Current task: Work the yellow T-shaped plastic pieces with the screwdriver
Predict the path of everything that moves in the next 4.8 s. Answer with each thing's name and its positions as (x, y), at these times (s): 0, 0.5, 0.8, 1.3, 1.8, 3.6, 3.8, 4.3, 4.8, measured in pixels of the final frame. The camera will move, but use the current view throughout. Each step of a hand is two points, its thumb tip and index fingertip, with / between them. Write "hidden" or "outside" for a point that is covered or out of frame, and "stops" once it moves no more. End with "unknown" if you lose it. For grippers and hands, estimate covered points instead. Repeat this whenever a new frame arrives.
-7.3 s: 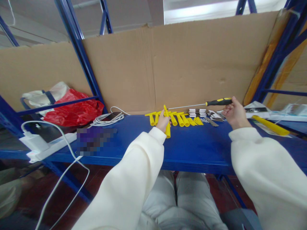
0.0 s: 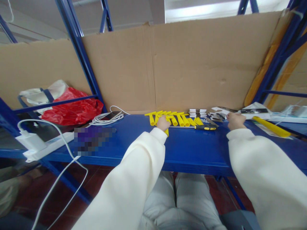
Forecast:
yellow T-shaped plastic handle: (166, 126) (165, 123) (162, 120) (157, 115) (158, 114) (190, 131) (191, 131) stops
black and white card sleeve: (222, 111) (218, 103) (204, 102) (187, 109) (182, 113) stops
right hand: (225, 113)/(224, 110) (223, 108)/(222, 105) (210, 106)/(214, 105) (191, 114)/(195, 113) (188, 118)/(192, 118) (186, 115)/(193, 117) (186, 115)/(194, 116) (185, 116)/(192, 116) (186, 115)/(195, 115)

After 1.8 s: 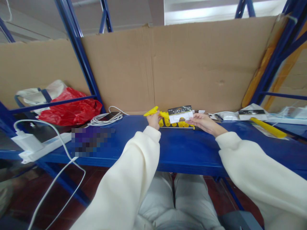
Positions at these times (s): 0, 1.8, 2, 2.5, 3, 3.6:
yellow T-shaped plastic handle: (156, 114) (189, 132) (189, 131) stops
left hand: (159, 110)/(157, 108) (175, 113)/(170, 107) (175, 107)/(175, 109) (175, 115)/(171, 114) (176, 115)/(172, 113) (174, 116)/(169, 112)
right hand: (186, 119)/(191, 119) (184, 116)/(192, 118) (184, 116)/(192, 117) (183, 116)/(191, 117) (184, 116)/(193, 115) (181, 124)/(182, 119)

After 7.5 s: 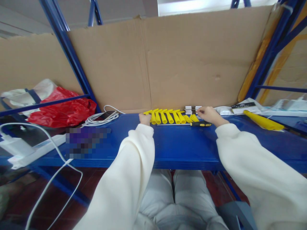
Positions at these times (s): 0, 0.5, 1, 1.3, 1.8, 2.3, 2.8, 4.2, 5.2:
yellow T-shaped plastic handle: (147, 114) (148, 116) (149, 116) (153, 112) (186, 111) (178, 114) (171, 115) stops
silver metal blade: hidden hidden hidden hidden hidden hidden hidden (204, 117) (192, 110)
left hand: (152, 117)/(147, 112) (152, 114)/(149, 110) (152, 115)/(149, 111) (155, 113)/(151, 106) (177, 122)/(178, 109) (173, 121)/(175, 116) (173, 117)/(172, 117) stops
right hand: (198, 112)/(195, 114) (197, 112)/(195, 114) (197, 112)/(194, 114) (195, 112)/(193, 115) (197, 99)/(195, 102) (186, 110)/(187, 107) (178, 116)/(174, 114) (203, 119)/(208, 120) (192, 111)/(195, 114)

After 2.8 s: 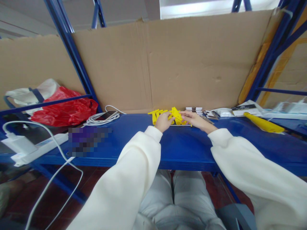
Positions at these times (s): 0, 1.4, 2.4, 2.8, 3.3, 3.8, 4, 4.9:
silver metal blade: hidden (205, 118) (193, 111) (181, 115) (181, 117) stops
left hand: (174, 118)/(174, 118) (173, 119)/(172, 117) (173, 120)/(174, 118) (175, 121)/(175, 120) (175, 120)/(175, 119) (176, 121)/(176, 120) (176, 122)/(176, 120) (176, 122)/(180, 115)
right hand: (180, 117)/(175, 115) (204, 120)/(209, 121) (193, 112)/(196, 115) (180, 117)/(186, 119) (177, 120)/(187, 121) (178, 120)/(186, 122) stops

